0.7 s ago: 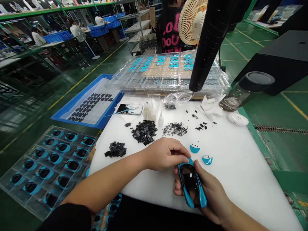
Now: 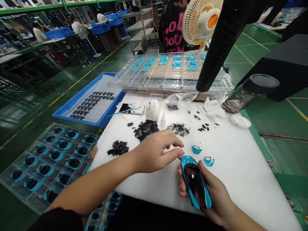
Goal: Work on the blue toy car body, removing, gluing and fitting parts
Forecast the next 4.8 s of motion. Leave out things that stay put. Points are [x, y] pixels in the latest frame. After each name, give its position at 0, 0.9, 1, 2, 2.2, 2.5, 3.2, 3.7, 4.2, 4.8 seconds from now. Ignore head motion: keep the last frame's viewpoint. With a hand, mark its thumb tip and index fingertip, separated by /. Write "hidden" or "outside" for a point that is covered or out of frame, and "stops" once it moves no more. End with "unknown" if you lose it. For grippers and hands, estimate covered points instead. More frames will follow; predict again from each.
blue toy car body: [195, 183] [197, 180] [196, 180] [198, 181] [197, 183] [195, 186] [192, 182] [189, 174] [190, 170] [189, 170]
blue toy car hood: [188, 160] [191, 160] [191, 160] [194, 162] [192, 165] [192, 167] [189, 161] [185, 154] [185, 150] [185, 151]
left hand: [183, 151]/[185, 148] [154, 180]/[146, 166] [155, 179]/[147, 163] [141, 190]/[149, 166] [140, 193]/[148, 166] [141, 193]/[149, 167] [136, 177]/[147, 165] [134, 175]/[146, 159] [135, 173]/[148, 157] [144, 183]/[148, 157]
right hand: [199, 158]/[181, 163] [196, 164]/[185, 153] [196, 163]/[185, 154] [198, 167]/[190, 155] [197, 168]/[188, 157] [196, 170]/[189, 158] [193, 164]/[184, 156] [192, 155]/[180, 151] [191, 151]/[181, 147] [193, 150]/[179, 147]

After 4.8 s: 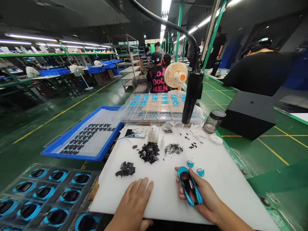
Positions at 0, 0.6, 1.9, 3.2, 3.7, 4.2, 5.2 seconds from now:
blue toy car body: [190, 187] [194, 188] [187, 181] hidden [187, 182] [186, 182] [187, 187]
left hand: [152, 217]/[153, 183] [173, 208]/[169, 186] [171, 187]/[171, 190] [171, 189]/[170, 187] [170, 189]/[172, 188] [170, 188]/[172, 187] [144, 170]/[145, 169]

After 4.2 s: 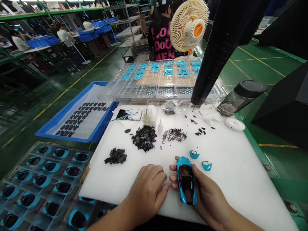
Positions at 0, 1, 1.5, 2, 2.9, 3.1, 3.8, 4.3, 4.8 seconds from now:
blue toy car body: [187, 181] [188, 187] stops
small black plastic part: hidden hidden hidden [145, 151] [157, 168] [158, 167] hidden hidden [157, 170]
left hand: [166, 184]/[169, 182] [132, 163]/[135, 162] [140, 152]/[144, 151] [142, 153]/[144, 155] [154, 169]/[159, 165] [154, 170]/[160, 167] [154, 170]/[156, 170] [153, 170]/[160, 165] [154, 175]/[157, 172]
right hand: [193, 163]/[179, 161] [192, 166]/[175, 165] [190, 164]/[173, 166] [191, 164]/[175, 164] [190, 166]/[174, 166] [190, 164]/[175, 166] [191, 164]/[174, 168] [191, 164]/[173, 172] [191, 166]/[174, 165]

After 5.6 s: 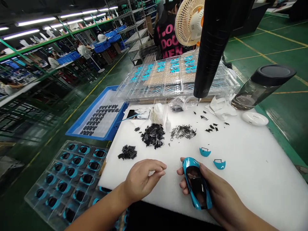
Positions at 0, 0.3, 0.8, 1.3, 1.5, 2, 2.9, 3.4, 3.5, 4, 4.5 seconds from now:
blue toy car body: [197, 184] [197, 183] [197, 184] [197, 184] [197, 184] [198, 184] [199, 191] [190, 182] [190, 182] [189, 179] [189, 178]
blue toy car hood: [191, 162] [190, 162] [191, 162] [190, 162] [190, 162] [191, 162] [189, 167] [180, 170] [179, 168] [180, 166] hidden
small black plastic part: [163, 165] [162, 165] [162, 166] [169, 169] [176, 170] hidden hidden hidden hidden hidden hidden
left hand: [161, 173]/[163, 171] [161, 170]/[163, 168] [160, 171]/[162, 170] [163, 172]/[173, 166] [170, 174]/[178, 170] [184, 178]/[194, 174] [188, 192]/[198, 159] [180, 193]/[191, 153] [180, 189]/[188, 150] [181, 185]/[185, 148] [191, 182]/[184, 149]
right hand: [200, 161]/[182, 161] [200, 161]/[183, 161] [200, 162]/[182, 164] [200, 162]/[181, 169] [200, 162]/[181, 169] [201, 163]/[185, 172] [199, 166]/[187, 181] [190, 186]/[187, 162] [189, 192]/[187, 167] [187, 189]/[180, 171] [187, 186]/[184, 177]

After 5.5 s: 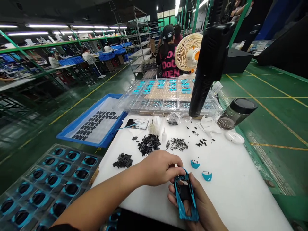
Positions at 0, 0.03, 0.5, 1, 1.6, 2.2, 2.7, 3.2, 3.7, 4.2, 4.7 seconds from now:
blue toy car body: [185, 196] [185, 195] [177, 183] [179, 185] [179, 190] [180, 190] [180, 190] [180, 189] [165, 181] [172, 187] [172, 187]
black electric screwdriver: [209, 66] [209, 66] [209, 66] [189, 100] [179, 125] [186, 132] [191, 134] [181, 127] [176, 129] [166, 128] [169, 122]
left hand: [186, 171]/[183, 174] [186, 170]/[183, 173] [198, 92]/[186, 79] [209, 140]/[202, 107] [185, 144]/[197, 126] [197, 156]/[200, 133] [208, 162]/[201, 134] [197, 155]/[196, 120] [184, 143]/[181, 126] [172, 150]/[184, 125] [165, 147]/[182, 126]
right hand: [188, 171]/[177, 175] [188, 171]/[177, 174] [185, 164]/[175, 165] [184, 167]/[178, 165] [188, 165]/[180, 162] [190, 165]/[179, 161] [189, 164]/[180, 159] [190, 166]/[181, 163] [161, 186]/[160, 183] [178, 167]/[178, 162] [180, 168]/[177, 166]

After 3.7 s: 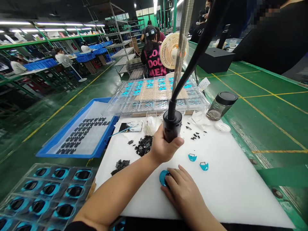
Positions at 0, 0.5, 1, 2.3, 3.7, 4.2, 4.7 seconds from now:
blue toy car body: [167, 179] [175, 184] [175, 184] [172, 182] [174, 192] [174, 195] [173, 195]
black electric screwdriver: [172, 128] [165, 130] [169, 123] [181, 99] [197, 71] stops
left hand: [183, 140]/[177, 124] [175, 151]/[181, 123] [169, 149]/[180, 124] [179, 119]/[160, 92] [157, 182]/[161, 191] [158, 197]/[161, 189] [157, 196]/[159, 188]
right hand: [165, 185]/[163, 182] [178, 163]/[177, 159] [180, 164]/[177, 163] [168, 188]/[171, 170] [173, 204]/[170, 179] [173, 207]/[167, 184] [170, 207]/[168, 181]

